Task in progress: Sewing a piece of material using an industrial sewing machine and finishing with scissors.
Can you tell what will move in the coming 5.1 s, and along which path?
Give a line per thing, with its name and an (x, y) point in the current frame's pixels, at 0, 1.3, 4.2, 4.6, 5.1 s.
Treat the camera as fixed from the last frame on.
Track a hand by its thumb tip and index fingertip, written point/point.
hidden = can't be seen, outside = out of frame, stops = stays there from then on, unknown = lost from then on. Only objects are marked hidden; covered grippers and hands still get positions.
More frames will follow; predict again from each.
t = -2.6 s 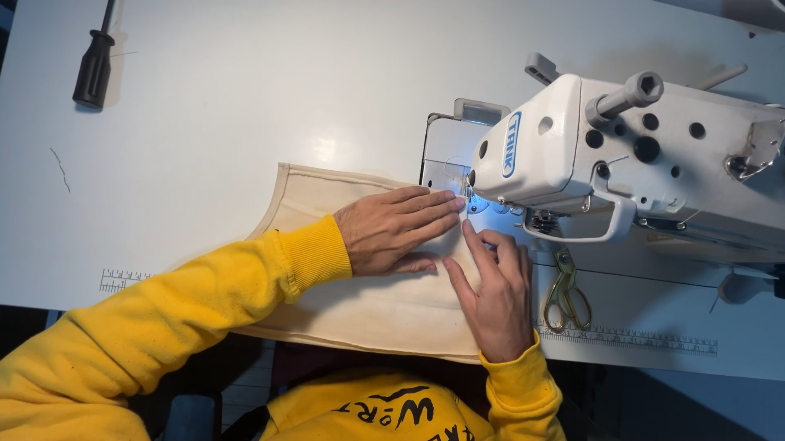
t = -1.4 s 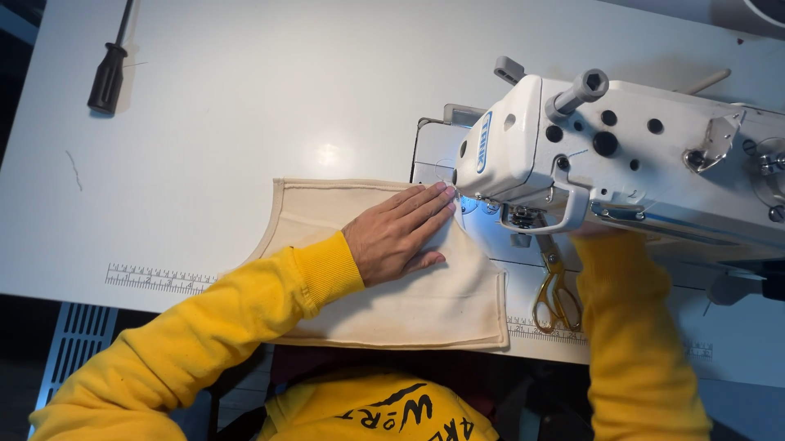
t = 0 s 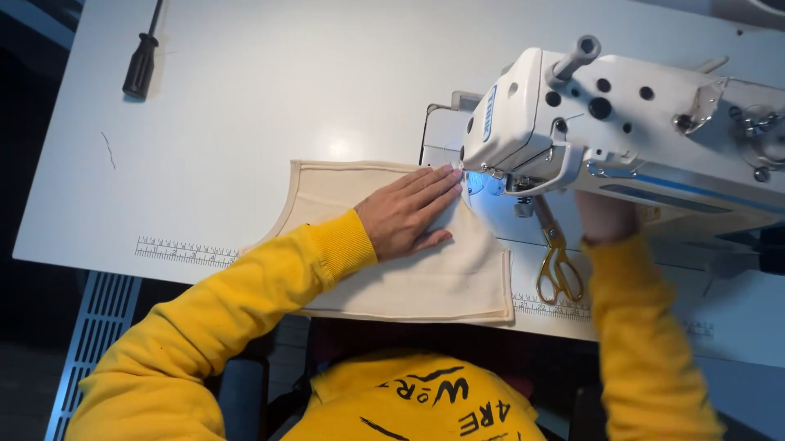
left hand: (451, 236)/(459, 183) (449, 243)/(463, 206) (444, 243)/(458, 207) stops
right hand: (530, 182)/(524, 156) (463, 238)/(465, 214) (761, 332)/(767, 328) (673, 283)/(693, 263) (660, 289)/(666, 271)

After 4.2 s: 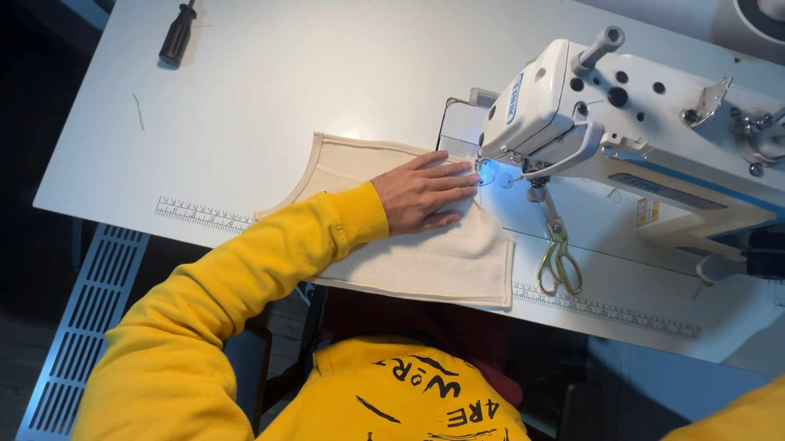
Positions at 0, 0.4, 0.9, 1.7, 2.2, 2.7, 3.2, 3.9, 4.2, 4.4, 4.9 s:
cream fabric piece: (392, 239) (393, 240) (392, 234) (396, 235) (396, 231) (401, 228) (400, 215) (397, 210) (401, 206) (392, 200) (378, 170)
left hand: (459, 221)/(475, 189) (457, 220)/(475, 189) (457, 223)/(473, 191) (458, 220)/(475, 188) (460, 217)/(475, 189) (461, 224)/(468, 179) (455, 219)/(469, 167) (452, 209)/(474, 159) (409, 176)/(414, 131) (370, 205)/(368, 145) (451, 236)/(468, 179)
right hand: (754, 341)/(760, 336) (675, 279)/(695, 261) (661, 289)/(667, 272) (571, 251)/(584, 240) (476, 214)/(482, 199) (478, 220)/(483, 196) (476, 215)/(481, 191) (476, 211)/(482, 186) (489, 214)/(491, 197) (483, 219)/(487, 201) (483, 223)/(483, 205)

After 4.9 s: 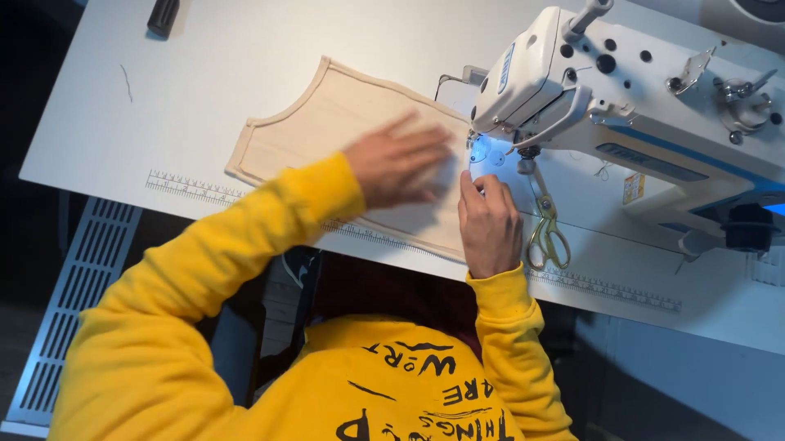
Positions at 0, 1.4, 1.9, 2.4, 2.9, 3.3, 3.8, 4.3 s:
cream fabric piece: (358, 141) (366, 122) (364, 115) (379, 119) (368, 112) (369, 109) (374, 108) (375, 103)
left hand: (431, 207)/(449, 151) (442, 197)/(468, 163) (440, 193)/(455, 143) (376, 156)/(373, 88) (446, 210)/(472, 167) (445, 210)/(467, 169) (443, 207)/(470, 172) (445, 202)/(470, 168)

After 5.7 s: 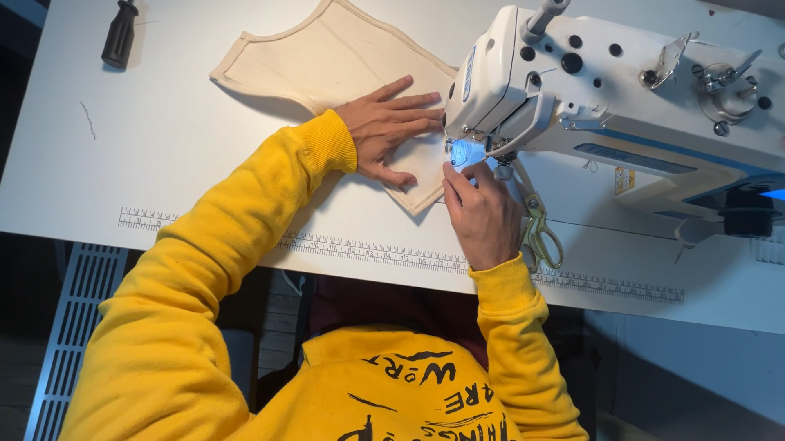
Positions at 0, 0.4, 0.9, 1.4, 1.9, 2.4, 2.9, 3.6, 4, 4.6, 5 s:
cream fabric piece: (353, 86) (353, 84) (352, 87) (354, 99) (353, 98) (349, 94) (370, 83) stops
left hand: (412, 186)/(439, 128) (412, 185)/(444, 129) (426, 194)/(438, 155) (414, 227)/(433, 201) (417, 229)/(428, 199) (431, 217)/(444, 132) (419, 200)/(444, 137) (431, 185)/(449, 131) (429, 187)/(449, 132) (443, 172)/(444, 128) (442, 174)/(450, 124)
right hand: (443, 188)/(446, 166) (445, 186)/(447, 164) (457, 181)/(458, 169) (480, 176)/(484, 177) (464, 178)/(462, 170) (444, 193)/(448, 177) (443, 186)/(451, 184) (444, 200)/(438, 179) (442, 207)/(437, 185) (447, 201)/(446, 178) (443, 205)/(437, 178)

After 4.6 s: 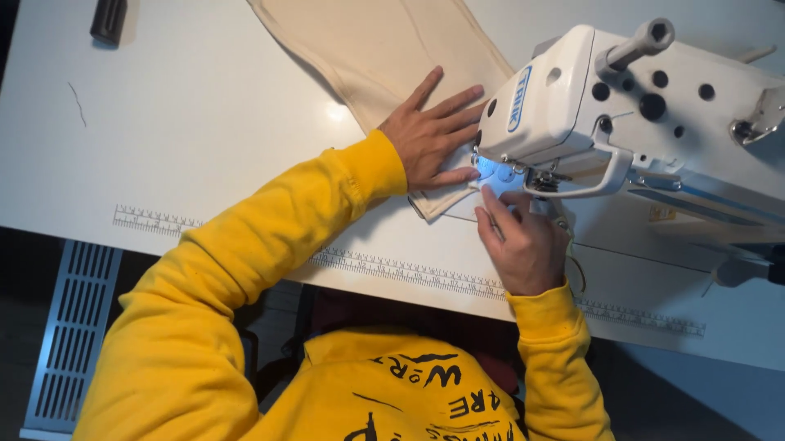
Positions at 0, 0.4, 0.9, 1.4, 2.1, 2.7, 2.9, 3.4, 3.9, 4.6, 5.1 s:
cream fabric piece: (395, 67) (399, 72) (400, 71) (409, 70) (419, 66) (421, 65) (420, 62) (420, 60) (420, 55) (411, 49) (408, 41)
left hand: (478, 176)/(481, 126) (476, 178)/(487, 122) (470, 180)/(489, 123) (462, 184)/(494, 116) (457, 184)/(502, 115) (456, 184)/(501, 118) (455, 181)/(500, 117) (453, 181)/(500, 118) (451, 185)/(497, 117) (456, 183)/(499, 111) (461, 176)/(492, 117)
right hand: (481, 210)/(484, 187) (476, 213)/(473, 185) (479, 217)/(472, 187) (474, 214)/(471, 184) (469, 214)/(469, 181) (507, 231)/(520, 209) (639, 267)/(662, 254) (653, 294)/(694, 279) (653, 294)/(708, 284) (652, 296)/(694, 281) (670, 300)/(712, 300)

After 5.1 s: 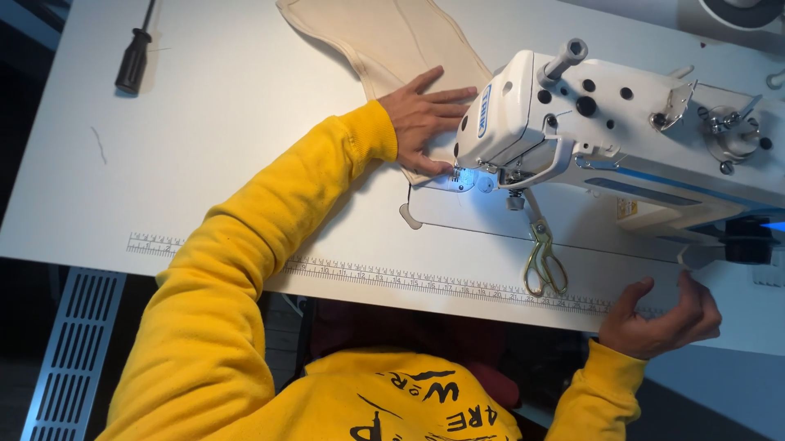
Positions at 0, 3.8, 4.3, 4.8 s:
cream fabric piece: (399, 64) (274, 120) (273, 116) (262, 111)
gold-handled scissors: (542, 243) (542, 243) (542, 243) (534, 264)
left hand: (451, 176)/(474, 127) (395, 166)/(381, 161) (400, 165)/(394, 149) (393, 164)/(386, 157)

